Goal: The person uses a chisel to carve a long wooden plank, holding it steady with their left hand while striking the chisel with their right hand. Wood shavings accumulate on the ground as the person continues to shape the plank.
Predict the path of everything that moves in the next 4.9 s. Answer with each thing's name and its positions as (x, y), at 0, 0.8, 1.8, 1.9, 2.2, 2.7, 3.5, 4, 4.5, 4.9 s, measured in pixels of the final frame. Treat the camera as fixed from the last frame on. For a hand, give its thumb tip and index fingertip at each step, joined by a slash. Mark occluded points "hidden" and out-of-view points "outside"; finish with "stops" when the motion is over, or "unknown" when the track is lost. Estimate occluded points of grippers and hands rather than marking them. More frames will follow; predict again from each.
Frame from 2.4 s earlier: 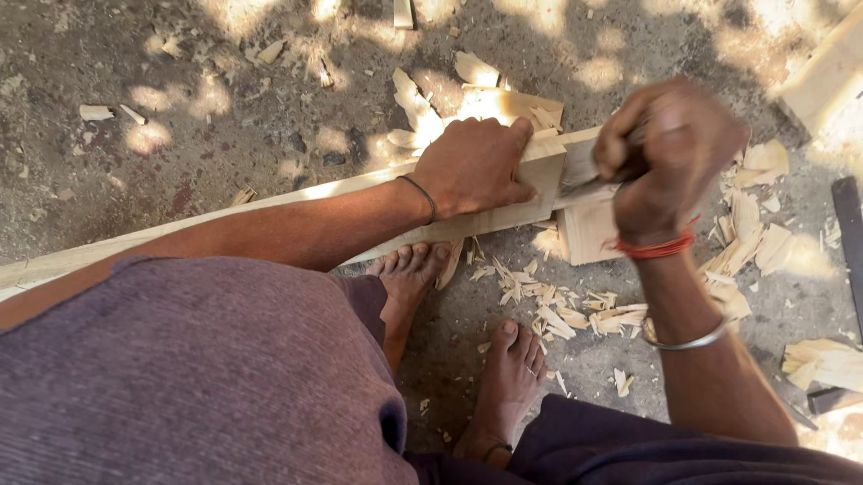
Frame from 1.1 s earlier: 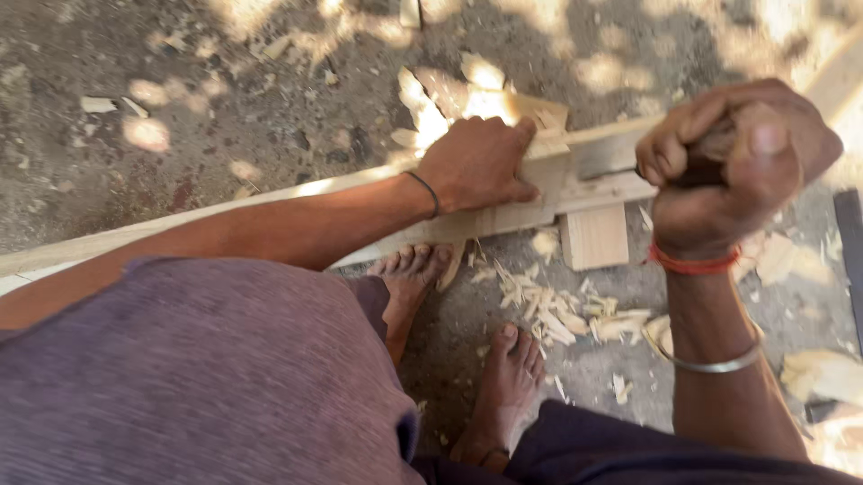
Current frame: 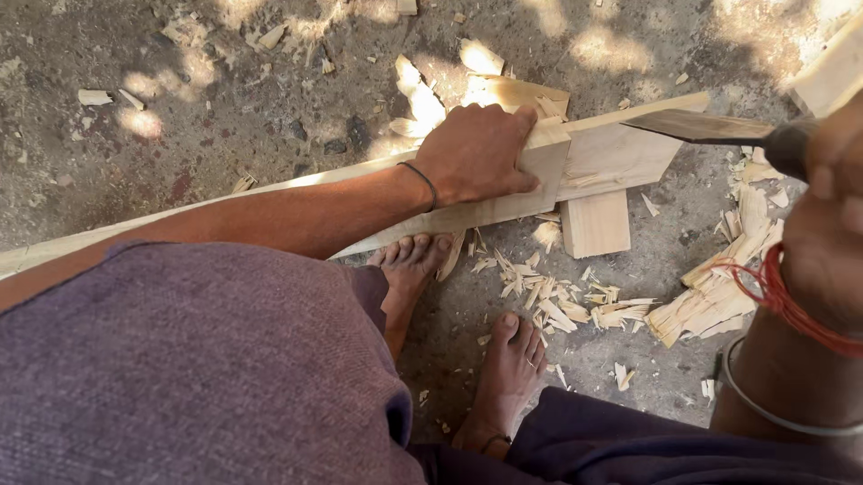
wood-handled chisel: (769, 137) (746, 141) (728, 153) (663, 165) (760, 149) (664, 161) (678, 166) (607, 182) (646, 177) (651, 174)
left hand: (534, 187)/(512, 134) (539, 189)/(513, 138) (537, 186)/(509, 134) (535, 187)/(507, 136) (541, 188)/(512, 142) (537, 187)/(514, 134) (544, 189)/(521, 131) (541, 186)/(519, 139) (547, 183)/(531, 125) (547, 188)/(523, 137)
right hand: (847, 152)/(743, 166) (848, 138)/(743, 152) (842, 150)/(740, 155) (809, 127)/(719, 130) (854, 159)/(747, 162) (790, 147)/(707, 147) (802, 164)/(714, 157) (731, 151)/(666, 148) (773, 151)/(694, 150) (796, 156)/(712, 151)

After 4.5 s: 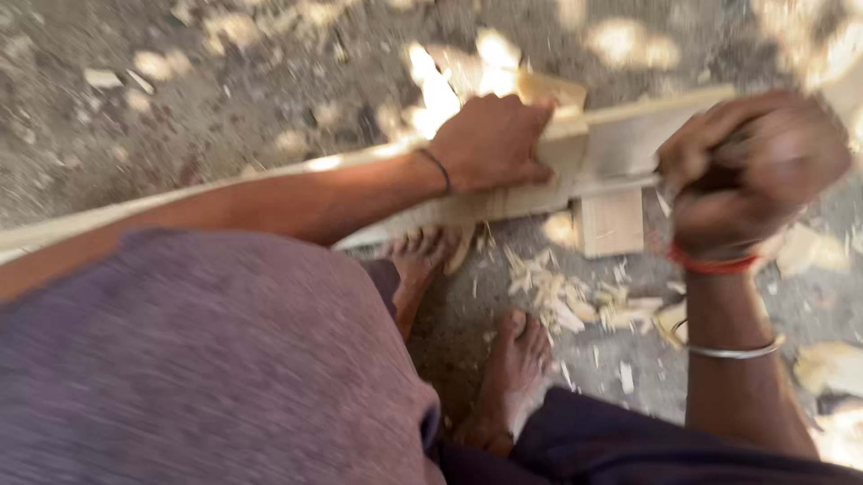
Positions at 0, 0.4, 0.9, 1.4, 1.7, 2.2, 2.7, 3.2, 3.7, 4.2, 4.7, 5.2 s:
wood-handled chisel: (666, 172) (672, 169) (726, 161) (722, 149) (729, 131) (742, 126) (669, 163) (630, 178) (682, 160) (674, 160) (629, 181) (682, 163)
left hand: (560, 178)/(545, 117) (559, 183)/(536, 129) (559, 183)/(541, 116) (553, 182)/(529, 126) (552, 186)/(536, 119) (548, 182)/(522, 132) (548, 183)/(522, 132) (549, 183)/(525, 132) (550, 183)/(526, 128) (548, 181)/(522, 127) stops
right hand: (807, 148)/(719, 146) (832, 153)/(738, 147) outside/(763, 162) outside/(778, 132) (849, 111)/(762, 111) (843, 126)/(756, 130) (801, 152)/(736, 127) (740, 138)/(674, 155) (839, 172)/(732, 152) (784, 161)/(718, 129) (750, 144)/(688, 156) (824, 168)/(729, 143)

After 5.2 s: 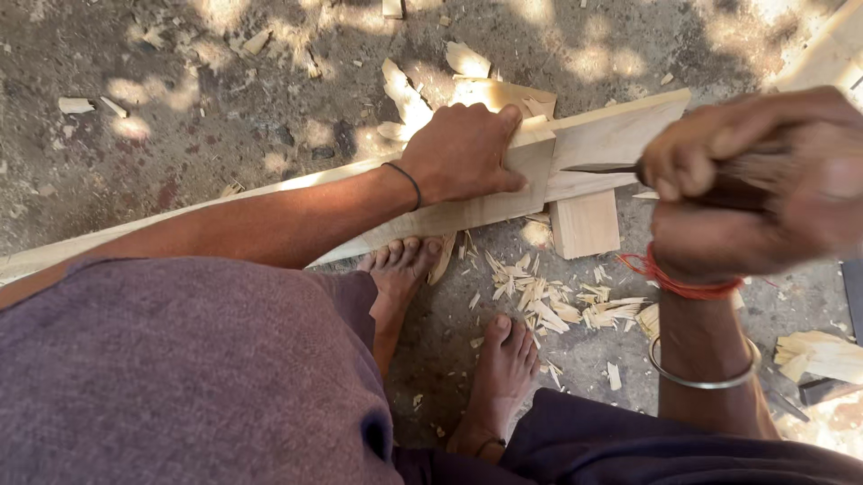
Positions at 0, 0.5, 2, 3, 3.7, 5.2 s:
long wooden plank: (402, 225) (400, 226) (362, 238) stops
wood-handled chisel: (643, 170) (638, 162) (681, 128) (759, 122) (661, 156) (670, 163)
left hand: (524, 190)/(495, 144) (518, 190)/(488, 146) (496, 195)/(468, 145) stops
right hand: (770, 170)/(686, 149) (764, 143)/(686, 134) outside/(778, 94) outside/(792, 119) (792, 99)/(717, 112) (765, 151)/(701, 135)

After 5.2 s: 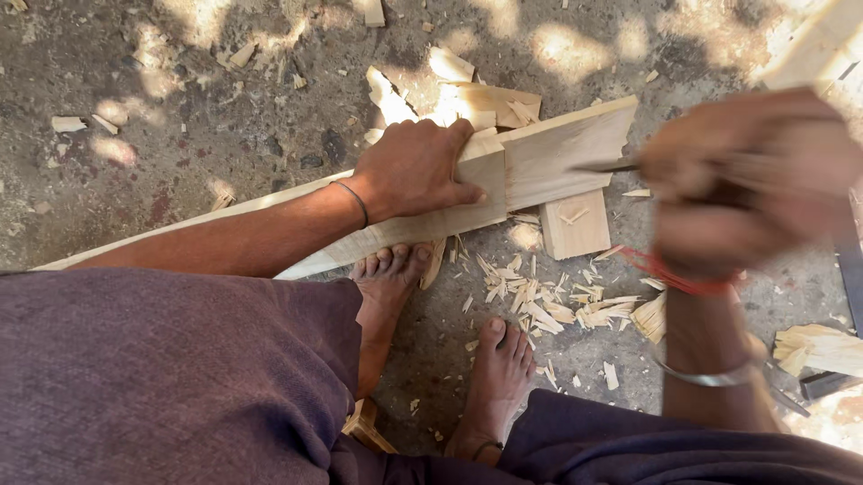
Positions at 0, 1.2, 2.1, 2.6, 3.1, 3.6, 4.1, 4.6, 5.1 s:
long wooden plank: (355, 245) (355, 244) (355, 245) (305, 210) (331, 252) (334, 249) (316, 252) (352, 261) (392, 289)
wood-handled chisel: (645, 167) (607, 175) (617, 169) (648, 193) (655, 204) (652, 204) (645, 205) (671, 234) (668, 233)
left hand: (480, 200)/(454, 148) (482, 196)/(459, 146) (481, 191)/(451, 150) (481, 201)/(452, 157) (475, 242)/(463, 230) (473, 242)/(470, 213) (440, 267)/(461, 203) (419, 329)/(496, 261) (421, 238)/(395, 242)
right hand: (733, 154)/(674, 138) (747, 148)/(671, 144) (731, 132)/(659, 136) (789, 172)/(703, 177) (810, 218)/(717, 207) (790, 216)/(705, 209) (775, 232)/(700, 218) (819, 259)/(716, 245) (811, 251)/(720, 240)

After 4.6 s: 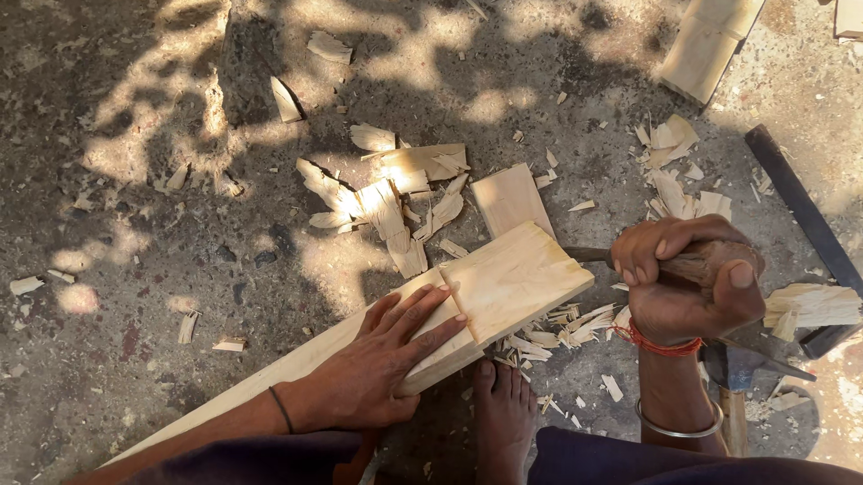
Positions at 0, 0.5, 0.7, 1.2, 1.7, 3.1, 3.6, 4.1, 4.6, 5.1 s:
long wooden plank: (324, 353) (377, 362) (366, 352) (303, 338) (223, 349) (264, 306) (268, 303) (262, 297) (266, 293) (270, 294)
wood-handled chisel: (616, 257) (615, 256) (610, 255) (598, 256) (595, 254) (712, 188) (629, 195) (577, 222) (589, 217) (608, 213)
left hand: (408, 400)/(464, 315) (390, 307)/(371, 311) (367, 313)/(349, 341) (350, 286)/(303, 281) (385, 324)/(366, 281) (440, 282)/(395, 244) (441, 276)/(399, 229) (442, 271)/(400, 224) stops
right hand: (754, 260)/(662, 257) (745, 252)/(666, 250) (733, 256)/(658, 249) (705, 261)/(639, 254) (688, 259)/(625, 254) (809, 181)/(709, 197) (722, 162)/(665, 175) (684, 164)/(635, 177) (701, 166)/(647, 178) (708, 177)/(652, 192)

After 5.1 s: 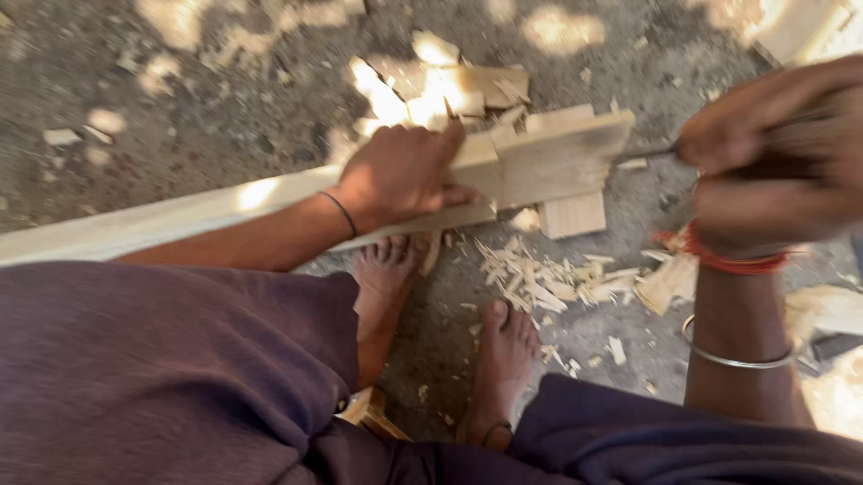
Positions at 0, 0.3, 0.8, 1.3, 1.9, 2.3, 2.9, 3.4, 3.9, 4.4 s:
wood-handled chisel: (681, 151) (652, 158) (623, 175) (639, 167) (802, 111) (747, 147) (734, 144) (639, 167) (655, 167) (716, 150)
right hand: (810, 119)/(736, 133) (806, 111)/(731, 118) (754, 119)/(688, 125) (781, 127)/(706, 132) outside/(799, 160) outside/(764, 163) outside/(764, 146) (814, 135)/(721, 133) (828, 137)/(732, 133) (824, 108)/(751, 121)

